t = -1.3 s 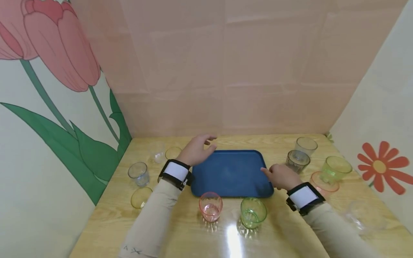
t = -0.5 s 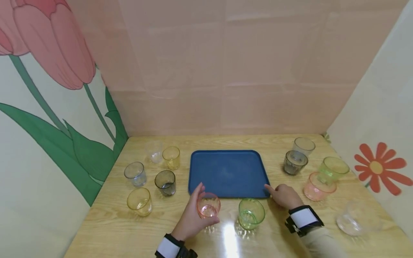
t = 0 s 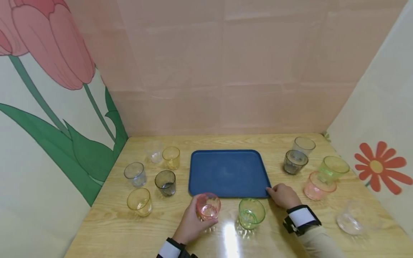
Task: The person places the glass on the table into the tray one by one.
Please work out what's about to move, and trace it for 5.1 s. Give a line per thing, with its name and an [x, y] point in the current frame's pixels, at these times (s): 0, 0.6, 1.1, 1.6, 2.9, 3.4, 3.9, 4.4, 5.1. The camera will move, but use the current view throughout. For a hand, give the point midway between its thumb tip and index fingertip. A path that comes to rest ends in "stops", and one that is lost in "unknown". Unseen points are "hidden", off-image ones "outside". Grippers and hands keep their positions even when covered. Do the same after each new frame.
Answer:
pink translucent glass: [208, 207] [207, 187] [203, 160] [201, 157] [198, 150] stops
left hand: [222, 207] [221, 184] [216, 159] [213, 156] [210, 152] [209, 151] [210, 151] [209, 150] [216, 134]

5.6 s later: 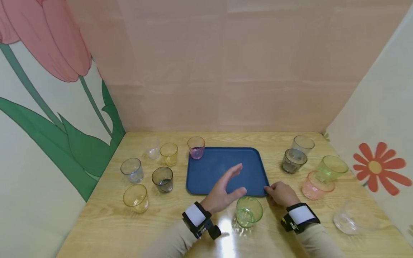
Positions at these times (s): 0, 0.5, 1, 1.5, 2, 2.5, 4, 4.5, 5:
green translucent glass: [249, 211] [249, 211] [249, 211] [249, 211] [237, 196] [213, 177] [196, 161] stops
left hand: [254, 175] [256, 202] [261, 209] [262, 209] [250, 194] [225, 173] [208, 161] stops

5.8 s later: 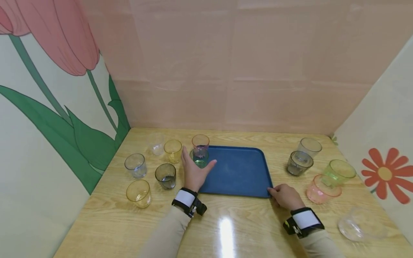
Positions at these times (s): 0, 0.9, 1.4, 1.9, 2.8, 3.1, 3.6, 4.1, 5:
yellow translucent glass: [139, 193] [139, 193] [139, 193] [141, 193] [202, 186] [202, 177] [200, 177] stops
left hand: [209, 152] [155, 169] [147, 190] [154, 192] [215, 184] [215, 176] [212, 175] [209, 174] [209, 182]

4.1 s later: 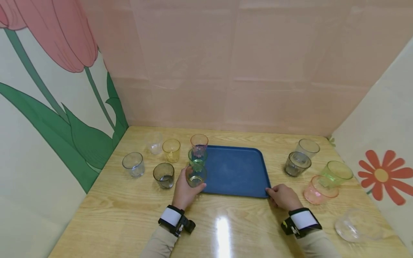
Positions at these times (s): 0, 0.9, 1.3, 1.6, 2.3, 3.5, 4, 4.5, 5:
clear glass: [355, 225] [355, 225] [355, 225] [355, 225] [355, 225] [355, 225] [351, 224] [347, 223] [322, 205]
left hand: [208, 174] [207, 182] stops

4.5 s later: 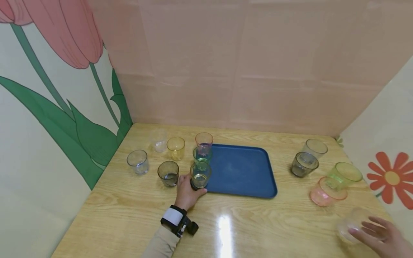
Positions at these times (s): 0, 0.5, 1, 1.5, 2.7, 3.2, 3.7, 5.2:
clear glass: [356, 226] [331, 209] [294, 185] [269, 169] [231, 147] [223, 148] stops
right hand: [373, 222] [342, 204] [302, 184] [278, 168] [242, 146] [235, 146] [235, 146] [240, 144]

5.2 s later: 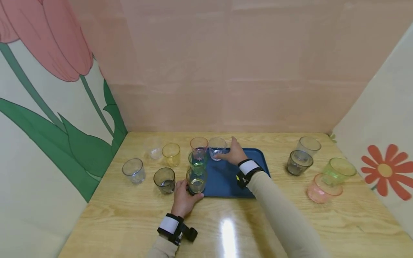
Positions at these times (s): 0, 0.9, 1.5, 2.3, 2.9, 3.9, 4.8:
pink translucent glass: [324, 188] [324, 188] [324, 188] [324, 188] [324, 188] [273, 171] [236, 167]
right hand: [235, 146] [277, 154] [342, 164] [340, 184] [338, 184] [285, 168] [246, 164]

